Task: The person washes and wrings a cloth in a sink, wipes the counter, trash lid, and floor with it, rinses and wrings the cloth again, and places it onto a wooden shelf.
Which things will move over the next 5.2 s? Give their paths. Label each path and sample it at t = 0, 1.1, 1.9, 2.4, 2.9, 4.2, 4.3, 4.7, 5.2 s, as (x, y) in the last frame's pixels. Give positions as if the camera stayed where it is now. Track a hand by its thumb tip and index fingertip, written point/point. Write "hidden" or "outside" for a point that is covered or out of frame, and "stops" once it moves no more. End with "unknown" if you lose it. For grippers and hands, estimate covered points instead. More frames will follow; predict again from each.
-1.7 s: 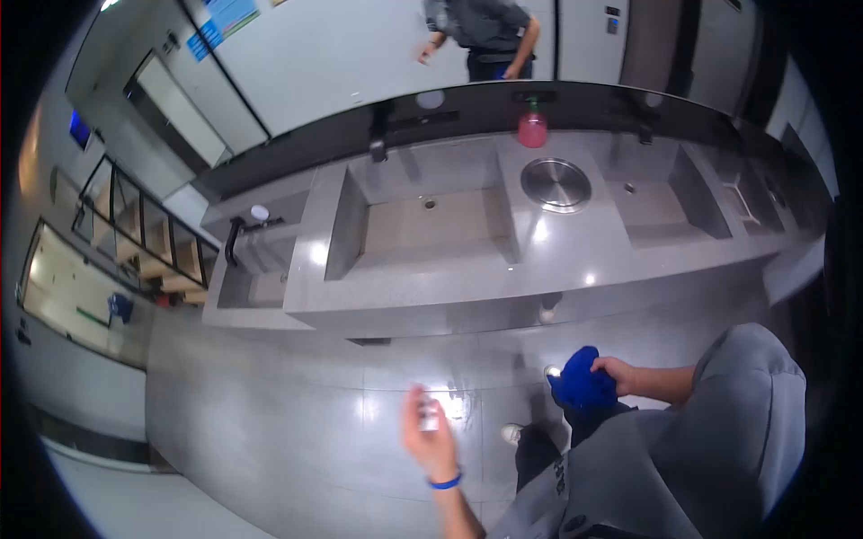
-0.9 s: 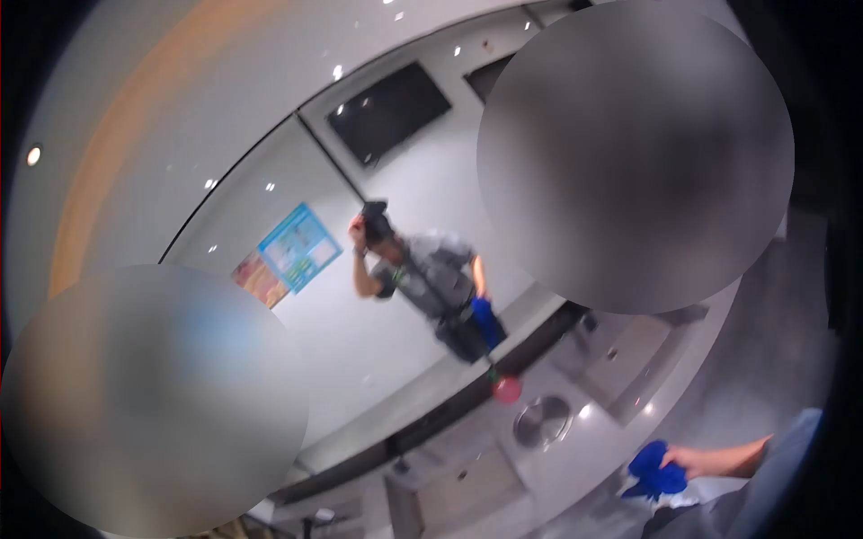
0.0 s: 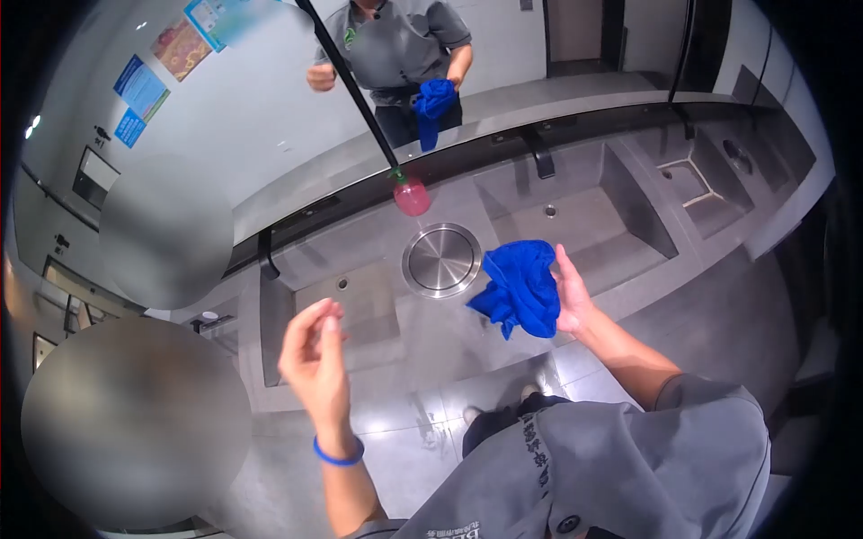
blue cloth: (519, 287) (395, 198) (396, 193) (398, 192) (397, 186) (475, 207) (473, 213) (487, 172) (516, 189)
left hand: (331, 319)/(326, 301) (374, 164)/(367, 159) (367, 171)/(361, 168) (365, 172)/(360, 171) (360, 169)/(357, 171) (442, 198)/(454, 200) (451, 202)/(459, 205) (482, 165)/(498, 169) (492, 167)/(512, 168)
right hand: (560, 243)/(508, 262) (405, 177)/(387, 186) (419, 164)/(388, 172) (425, 168)/(393, 171) (425, 165)/(394, 165) (490, 181)/(474, 187) (478, 184)/(468, 197) (485, 164)/(489, 162) (495, 174)/(502, 168)

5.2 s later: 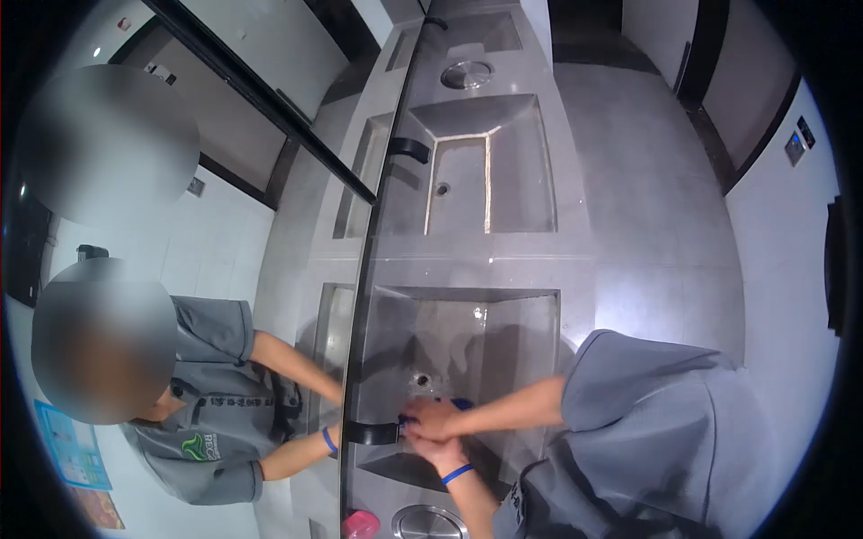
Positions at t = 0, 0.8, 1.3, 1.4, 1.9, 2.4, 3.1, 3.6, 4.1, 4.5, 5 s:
blue cloth: (431, 418) (393, 507) outside outside outside outside (410, 507) (425, 485) (429, 459) (452, 434) (440, 432)
left hand: (402, 427)/(411, 404) (382, 508)/(391, 495) outside outside outside outside (431, 506)/(402, 503) (424, 499)/(404, 497) (447, 471)/(440, 471) (452, 440)/(453, 442) (422, 429)/(420, 430)
right hand: (410, 430)/(404, 409) (380, 512)/(376, 505) outside outside outside outside (402, 501)/(395, 491) (439, 457)/(447, 440) (426, 441)/(421, 445) (448, 430)/(450, 434) (435, 412)/(433, 415)

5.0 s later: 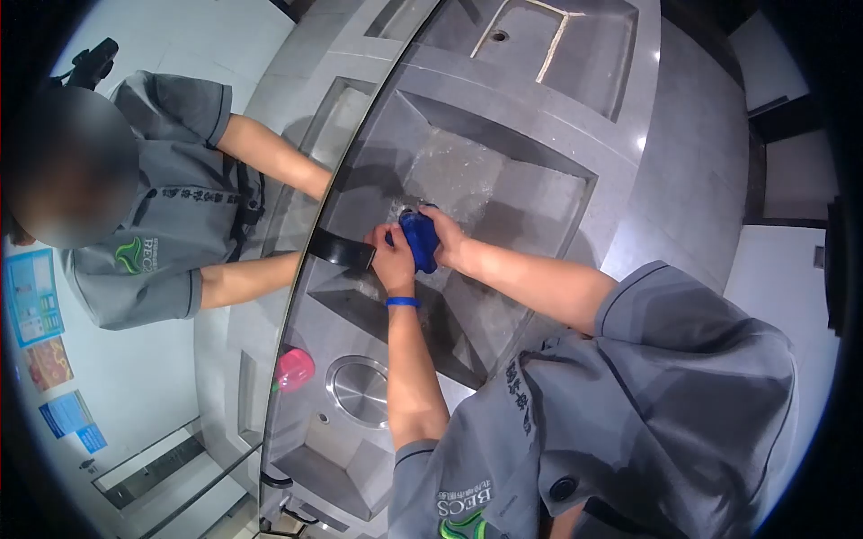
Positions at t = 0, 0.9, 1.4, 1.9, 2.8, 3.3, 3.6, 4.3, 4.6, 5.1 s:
blue cloth: (418, 240) (387, 267) (450, 395) (490, 453) (536, 235) (522, 190) (468, 145) (469, 190) (521, 203) (472, 189)
left hand: (395, 223)/(390, 227) (352, 265)/(373, 259) (373, 381)/(400, 349) (457, 459)/(468, 415) (503, 240)/(513, 214) (502, 202)/(501, 188) (433, 158)/(433, 165) (456, 205)/(466, 183) (502, 209)/(494, 180) (436, 179)/(452, 205)
right hand: (418, 210)/(414, 215) (381, 242)/(387, 232) (438, 412)/(442, 349) (465, 464)/(442, 400) (547, 226)/(536, 205) (564, 213)/(521, 182) (446, 105)/(449, 116) (478, 174)/(461, 155) (585, 278)/(557, 232) (440, 151)/(442, 163)

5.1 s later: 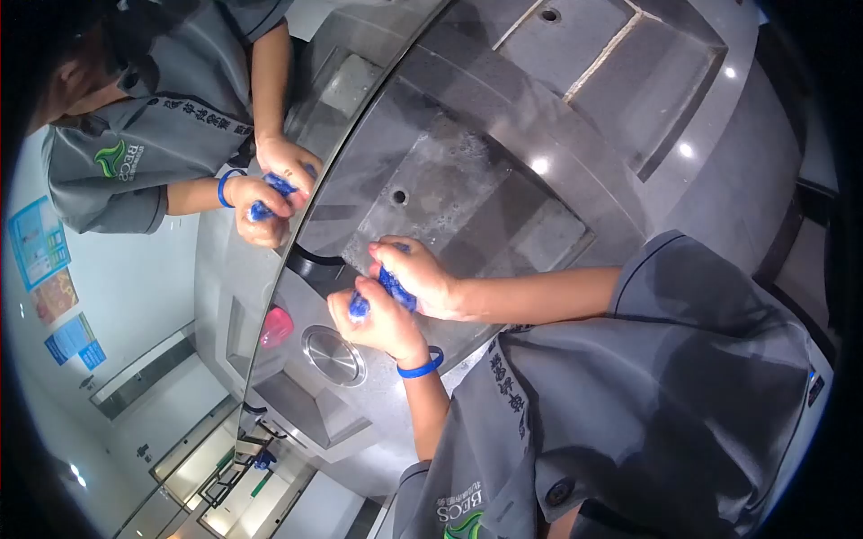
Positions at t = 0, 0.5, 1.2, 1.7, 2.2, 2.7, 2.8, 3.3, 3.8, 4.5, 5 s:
blue cloth: (387, 288) (412, 283) (373, 297) (355, 295) (366, 277) (438, 303) (414, 314) (397, 447) (401, 454) (378, 409) (368, 322)
left hand: (360, 278)/(368, 301) (382, 261)/(376, 262) (349, 275)/(364, 269) (346, 294)/(361, 278) (350, 280)/(366, 264) (400, 303)/(414, 289) (388, 320)/(400, 302) (355, 450)/(375, 426) (372, 435)/(383, 419) (346, 393)/(369, 360) (345, 311)/(348, 322)
right hand: (370, 247)/(369, 259) (408, 279)/(410, 262) (365, 289)/(362, 282) (348, 299)/(350, 287) (368, 303)/(357, 298) (439, 277)/(430, 269) (433, 284)/(428, 266) (371, 439)/(369, 431) (374, 477)/(364, 458) (420, 464)/(397, 471) (348, 287)/(353, 293)

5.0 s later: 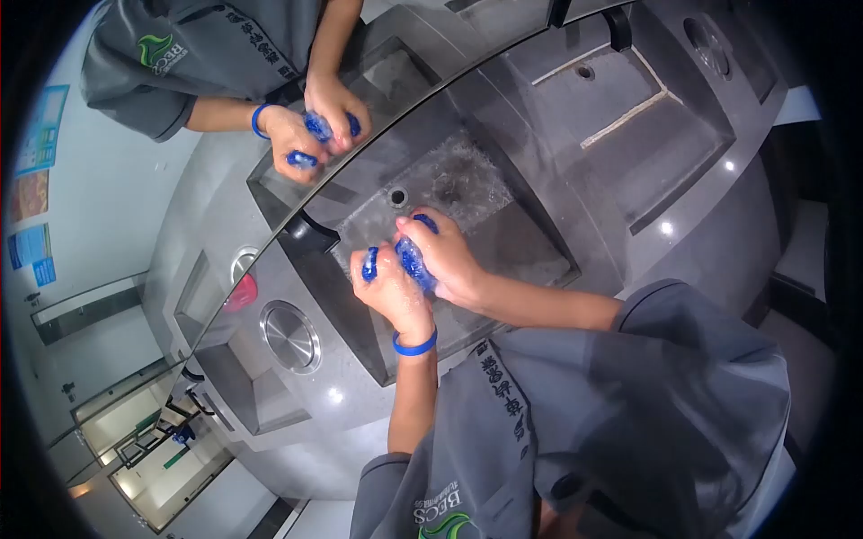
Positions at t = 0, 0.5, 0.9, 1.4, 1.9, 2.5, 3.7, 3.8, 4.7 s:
blue cloth: (409, 261) (404, 253) (412, 284) (455, 255) (404, 278) (363, 264) (371, 269) (382, 270) (461, 265)
left hand: (387, 246)/(387, 258) (389, 236)/(383, 245) (389, 307)/(391, 298) (418, 235)/(408, 231) (392, 245)/(384, 234) (350, 267)/(368, 260) (353, 270)/(366, 259) (356, 268)/(369, 259) (431, 251)/(450, 238)
right hand: (401, 222)/(403, 229) (391, 227)/(389, 227) (434, 270)/(434, 253) (476, 255)/(479, 238) (406, 279)/(406, 271) (354, 242)/(362, 238) (359, 242)/(362, 239) (375, 238)/(376, 237) (472, 244)/(474, 223)

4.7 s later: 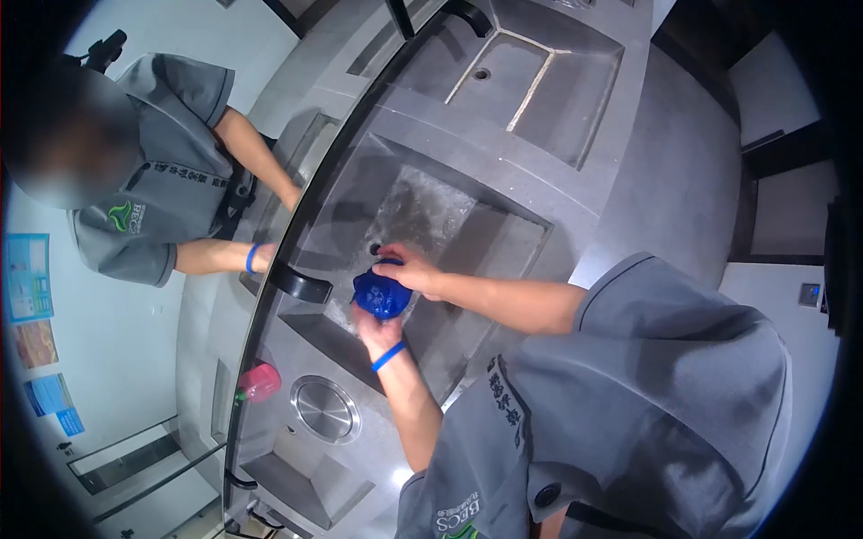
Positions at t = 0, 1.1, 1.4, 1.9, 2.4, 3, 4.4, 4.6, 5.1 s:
blue cloth: (382, 292) (374, 270) (390, 258) (409, 209) (433, 113) (363, 160) (295, 510) (299, 515) (315, 533)
left hand: (356, 291)/(367, 275) (374, 276)/(360, 264) (377, 250)/(380, 261) (385, 218)/(382, 216) (392, 287)/(389, 281) (365, 370)/(360, 363) (319, 536)/(312, 536) (312, 525)/(301, 526) outside
right hand: (374, 269)/(376, 253) (359, 260)/(363, 259) (380, 236)/(378, 240) (402, 170)/(406, 178) (456, 136)/(425, 114) (381, 179)/(357, 148) (310, 515)/(296, 512) (313, 520)/(299, 516) (333, 537)/(323, 538)

